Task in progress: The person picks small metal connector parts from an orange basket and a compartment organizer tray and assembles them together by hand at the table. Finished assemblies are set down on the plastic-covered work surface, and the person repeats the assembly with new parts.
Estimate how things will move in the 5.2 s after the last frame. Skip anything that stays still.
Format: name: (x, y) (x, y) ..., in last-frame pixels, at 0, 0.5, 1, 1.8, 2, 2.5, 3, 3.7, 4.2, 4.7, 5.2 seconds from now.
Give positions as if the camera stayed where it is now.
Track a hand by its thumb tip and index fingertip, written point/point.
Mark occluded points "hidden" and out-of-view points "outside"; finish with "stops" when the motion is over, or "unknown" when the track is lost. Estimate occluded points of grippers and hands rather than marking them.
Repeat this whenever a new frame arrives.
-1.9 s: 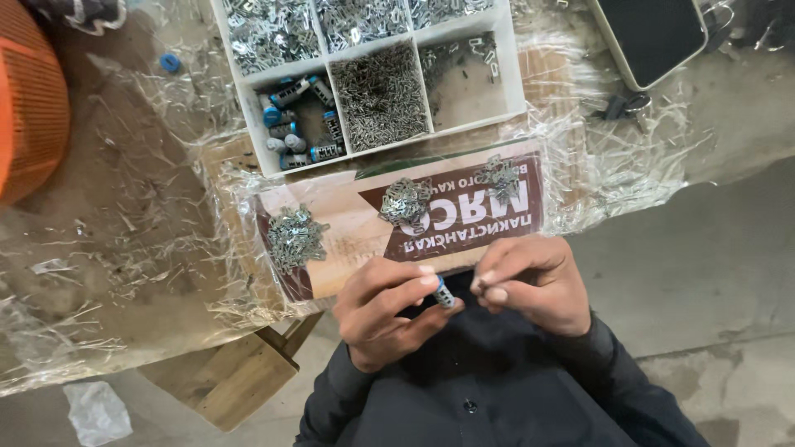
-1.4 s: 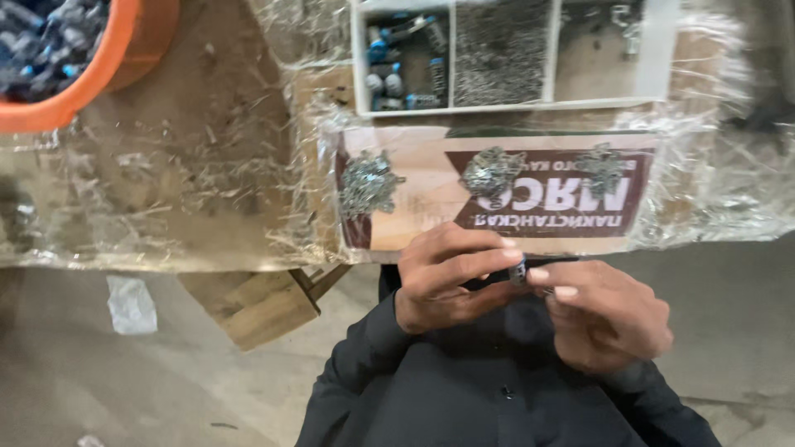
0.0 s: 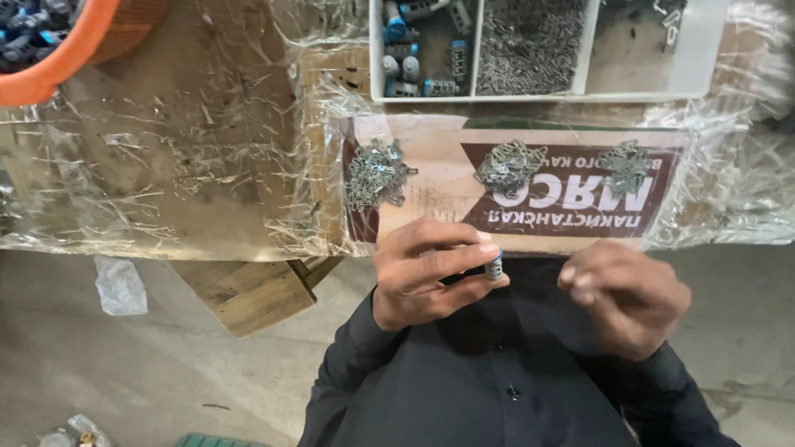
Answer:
grey lock cylinder with blue cap: (493, 264) (474, 254) (478, 256) (508, 263) (510, 262) (511, 272) (512, 283) (458, 254) (496, 271) (506, 273) (523, 288)
left hand: (501, 278)/(491, 249) (485, 268)/(468, 235) (488, 270)/(474, 238) (513, 278)/(505, 245) (515, 278)/(506, 245) (507, 267)/(514, 243) (512, 298)/(507, 264) (469, 270)/(449, 239) (500, 286)/(489, 255) (505, 283)/(501, 251) (522, 300)/(523, 270)
right hand: (574, 287)/(582, 278) (545, 218)/(544, 208) (505, 257)/(508, 227) (537, 275)/(540, 260) (534, 254)/(549, 244) (521, 270)/(531, 254) (557, 274)/(568, 258) (519, 258)/(550, 202) (551, 250)/(562, 247) (524, 267)/(528, 265) (532, 294)/(528, 267)

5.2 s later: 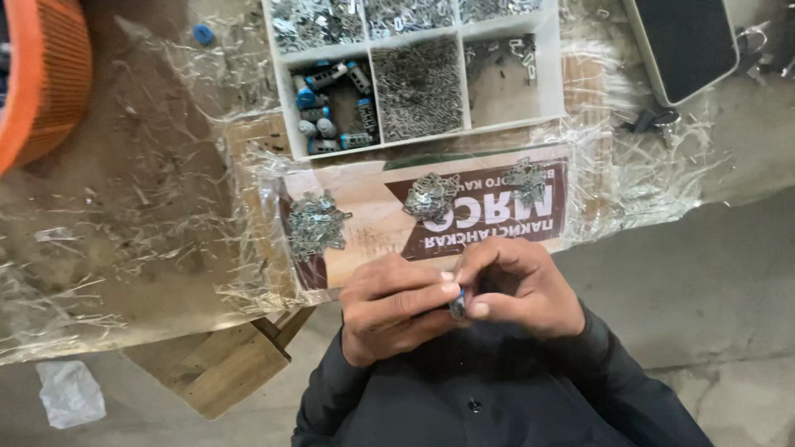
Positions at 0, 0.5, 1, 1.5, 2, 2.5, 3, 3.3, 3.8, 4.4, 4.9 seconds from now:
grey lock cylinder with blue cap: (458, 303) (278, 315) (407, 304) (438, 306) (436, 301) (441, 297) (435, 280) (463, 286) (450, 281) (442, 280) (430, 278)
left hand: (463, 314)/(452, 286) (308, 321)/(254, 309) (421, 317)/(392, 291) (447, 321)/(425, 292) (444, 316)/(426, 282) (445, 311)/(430, 281) (449, 297)/(427, 264) (466, 303)/(458, 268) (460, 300)/(441, 266) (455, 298)/(434, 264) (443, 292)/(420, 262)
right hand: (470, 307)/(463, 283) (359, 290)/(351, 223) (445, 304)/(445, 289) (494, 273)/(487, 258) (455, 299)/(457, 291) (460, 291)/(461, 267) (474, 292)/(468, 280) (478, 301)/(478, 290) (484, 270)/(485, 254) (464, 270)/(469, 259) (492, 239)/(499, 223)

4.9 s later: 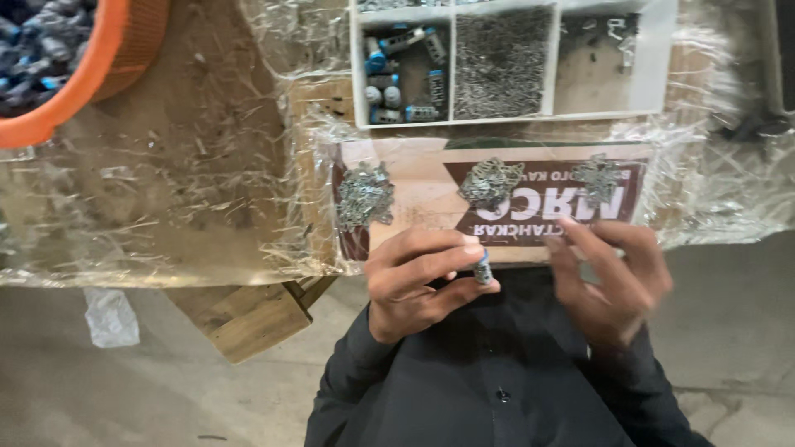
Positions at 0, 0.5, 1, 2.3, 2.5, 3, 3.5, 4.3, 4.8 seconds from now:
grey lock cylinder with blue cap: (482, 268) (503, 274) (513, 278) (510, 274) (506, 281) (349, 262) (430, 264) (464, 273) (473, 268)
left hand: (491, 284)/(476, 250) (511, 291)/(501, 254) (516, 297)/(508, 262) (511, 290)/(509, 257) (510, 295)/(505, 263) (370, 274)/(330, 249) (442, 278)/(416, 248) (471, 288)/(456, 257) (472, 275)/(465, 253)
right hand: (547, 236)/(560, 220) (527, 271)/(569, 212) (541, 278)/(556, 275) (529, 276)/(528, 273) (523, 278)/(523, 251) (393, 265)/(394, 195) (496, 274)/(494, 269) (486, 271)/(526, 266) (500, 259)/(535, 254)

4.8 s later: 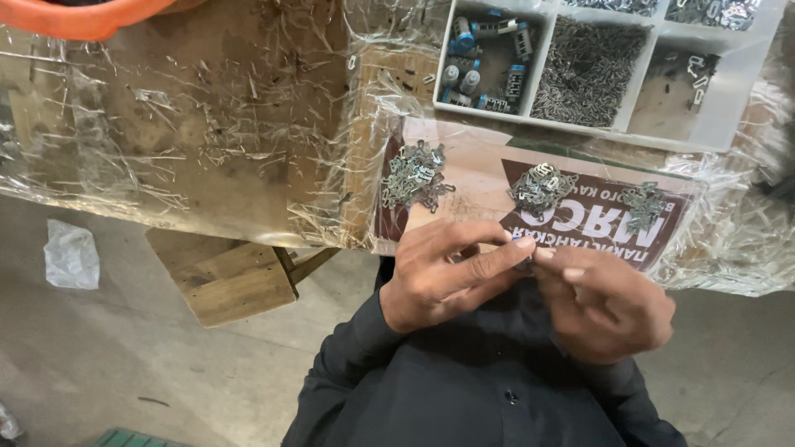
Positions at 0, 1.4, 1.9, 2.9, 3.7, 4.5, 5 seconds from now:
grey lock cylinder with blue cap: (527, 263) (582, 254) (590, 255) hidden hidden hidden hidden
black-headed keys on ring: hidden outside (630, 262) hidden hidden hidden hidden
black-headed keys on ring: hidden hidden hidden hidden hidden (656, 248) (773, 188)
left hand: (517, 272)/(529, 245) (568, 263)/(579, 245) (575, 263)/(593, 240) (519, 235)/(501, 204) (612, 227)/(620, 187) (588, 262)/(614, 238) (486, 82)/(498, 61)
right hand: (538, 263)/(579, 263) (785, 201)/outside (617, 264)/(641, 246) outside outside (695, 270)/(702, 251) (770, 167)/(794, 176)

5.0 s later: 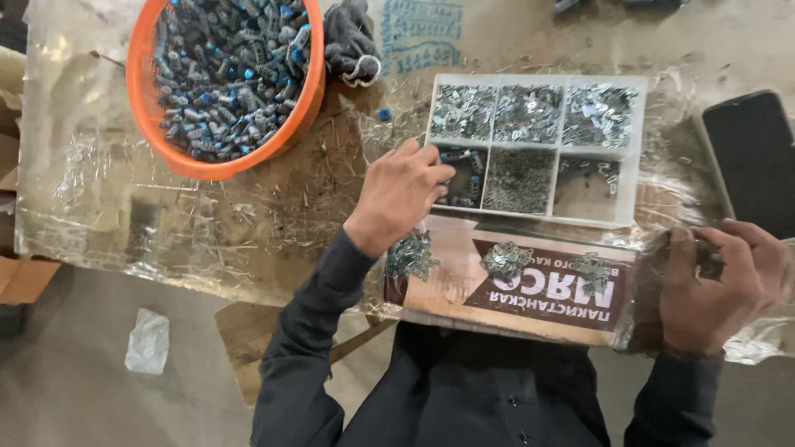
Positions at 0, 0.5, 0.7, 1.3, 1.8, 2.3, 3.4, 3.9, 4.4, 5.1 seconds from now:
grey lock cylinder with blue cap: hidden (530, 261) (530, 251) (499, 166) (497, 166) (499, 174) (497, 167) (492, 169) stops
black-headed keys on ring: (706, 255) (685, 249) stops
left hand: (446, 189)/(451, 176) (526, 278)/(525, 250) (518, 269)/(524, 234) (512, 180)/(494, 143) (501, 181)/(487, 150) (500, 185)/(495, 156) (500, 183)/(486, 152) (499, 182)/(483, 151) stops
right hand: (684, 237)/(709, 244) (542, 269)/(541, 245) (537, 259)/(540, 231) (534, 160)/(543, 154) (521, 167)/(518, 164) (516, 175)/(520, 173) (517, 165)/(519, 149) (519, 173)/(518, 166) (519, 174)/(523, 168) (519, 175)/(522, 173)

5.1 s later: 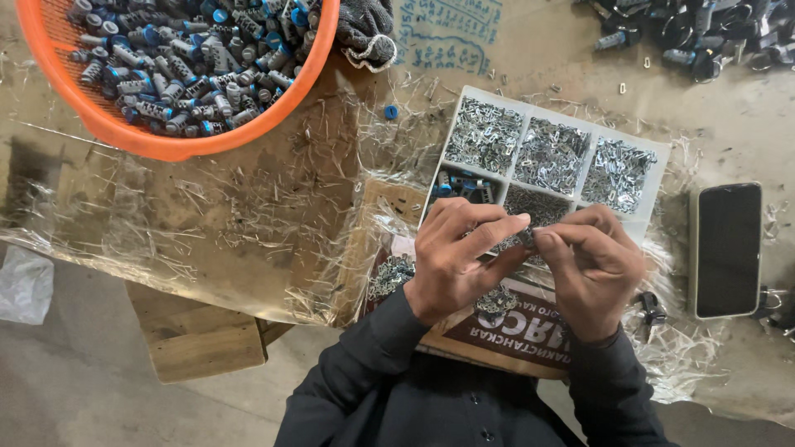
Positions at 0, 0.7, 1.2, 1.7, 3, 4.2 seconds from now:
grey lock cylinder with blue cap: (527, 237) (531, 239) (529, 240) (527, 239) (553, 389) (515, 377)
left hand: (525, 248)/(521, 219) (529, 256)/(524, 223) (528, 256)/(529, 226) (523, 255)/(520, 224) (545, 399)/(573, 396) (514, 389)/(517, 365)
right hand: (542, 234)/(545, 232) (546, 228)/(543, 231) (535, 242)/(542, 239) (547, 245)/(555, 229) (543, 400)/(548, 371) (512, 380)/(559, 354)

